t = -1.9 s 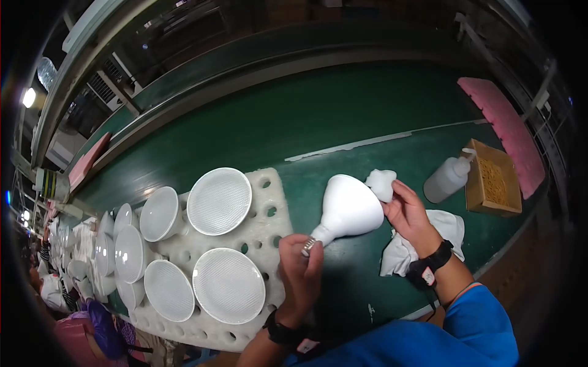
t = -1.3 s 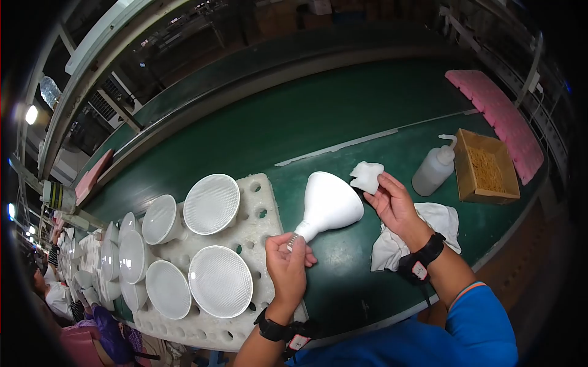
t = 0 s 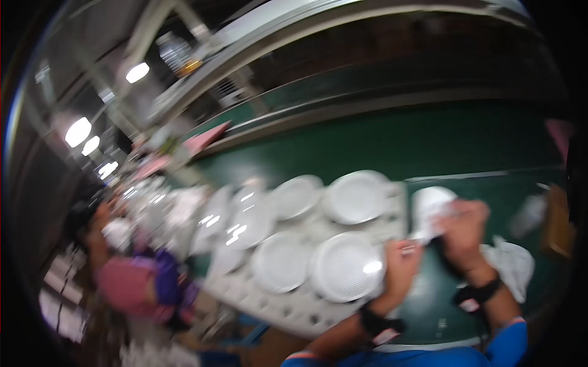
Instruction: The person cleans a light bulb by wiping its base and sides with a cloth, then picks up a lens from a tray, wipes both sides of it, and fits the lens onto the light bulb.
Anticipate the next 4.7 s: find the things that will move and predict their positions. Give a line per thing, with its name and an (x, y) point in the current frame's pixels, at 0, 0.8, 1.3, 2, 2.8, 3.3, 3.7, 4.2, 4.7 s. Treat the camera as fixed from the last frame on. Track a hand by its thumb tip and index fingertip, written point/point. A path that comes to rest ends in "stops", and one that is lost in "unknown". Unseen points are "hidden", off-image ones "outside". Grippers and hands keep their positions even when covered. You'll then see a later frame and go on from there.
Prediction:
small white wiping pad: hidden (487, 200) (481, 196) (480, 196) (480, 196) (482, 196) (486, 188) (482, 200) (447, 210)
left hand: (417, 245)/(409, 245) (421, 242)/(413, 238) (417, 237)/(410, 235) (419, 237)/(411, 236) (417, 238)/(411, 236) (422, 239)/(413, 233) (423, 238)/(412, 235) (424, 244)/(411, 238) (425, 248)/(414, 245)
right hand: (448, 227)/(444, 221) (495, 214)/(494, 201) (491, 203)/(486, 192) (485, 213)/(487, 197) (484, 215)/(487, 198) (491, 201)/(485, 192) (500, 199)/(498, 185) (493, 202)/(486, 192) (451, 227)/(447, 218)

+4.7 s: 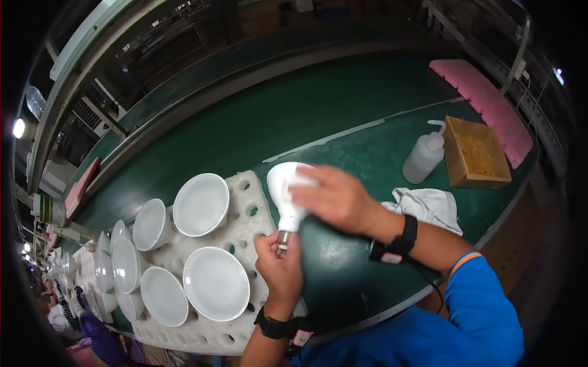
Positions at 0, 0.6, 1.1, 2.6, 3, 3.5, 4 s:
white light bulb: (288, 197) (293, 197) (296, 199) (322, 202) (322, 204) (314, 206) (303, 203)
small white wiping pad: (300, 186) (300, 180) (316, 188) (342, 163) (353, 169) (495, 131) (481, 163)
left hand: (294, 234)/(281, 234) (297, 239)/(283, 238) (293, 237)/(279, 234) (316, 246)/(307, 240) (309, 246)/(293, 239) (300, 245)/(284, 238) (283, 238)/(273, 233)
right hand: (312, 202)/(302, 195) (312, 198)/(301, 191) (324, 204)/(313, 195) (353, 169)/(341, 162) (361, 187)/(352, 176) (485, 146)/(485, 130) (476, 167)/(471, 147)

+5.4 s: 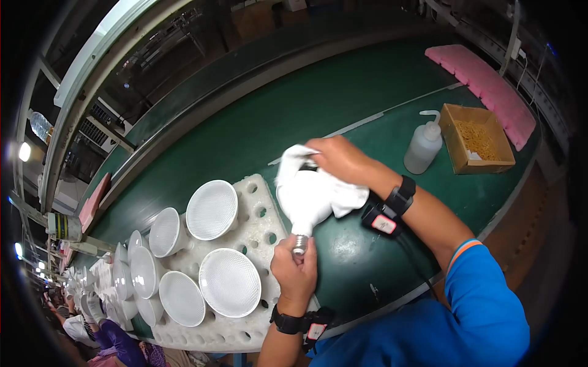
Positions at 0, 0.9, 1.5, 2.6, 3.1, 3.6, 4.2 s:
white light bulb: (304, 204) (313, 203) (313, 203) (295, 209) (292, 210) (289, 209) (297, 204)
large white cloth: (333, 185) (358, 198) (359, 198) (360, 196) (361, 200) (337, 227) (337, 227)
right hand: (317, 157)/(308, 151) (330, 179)/(323, 174) (329, 182)/(324, 179) (353, 156)/(350, 157) (354, 159)/(348, 156) (358, 181)/(336, 150) (357, 210)/(343, 192)

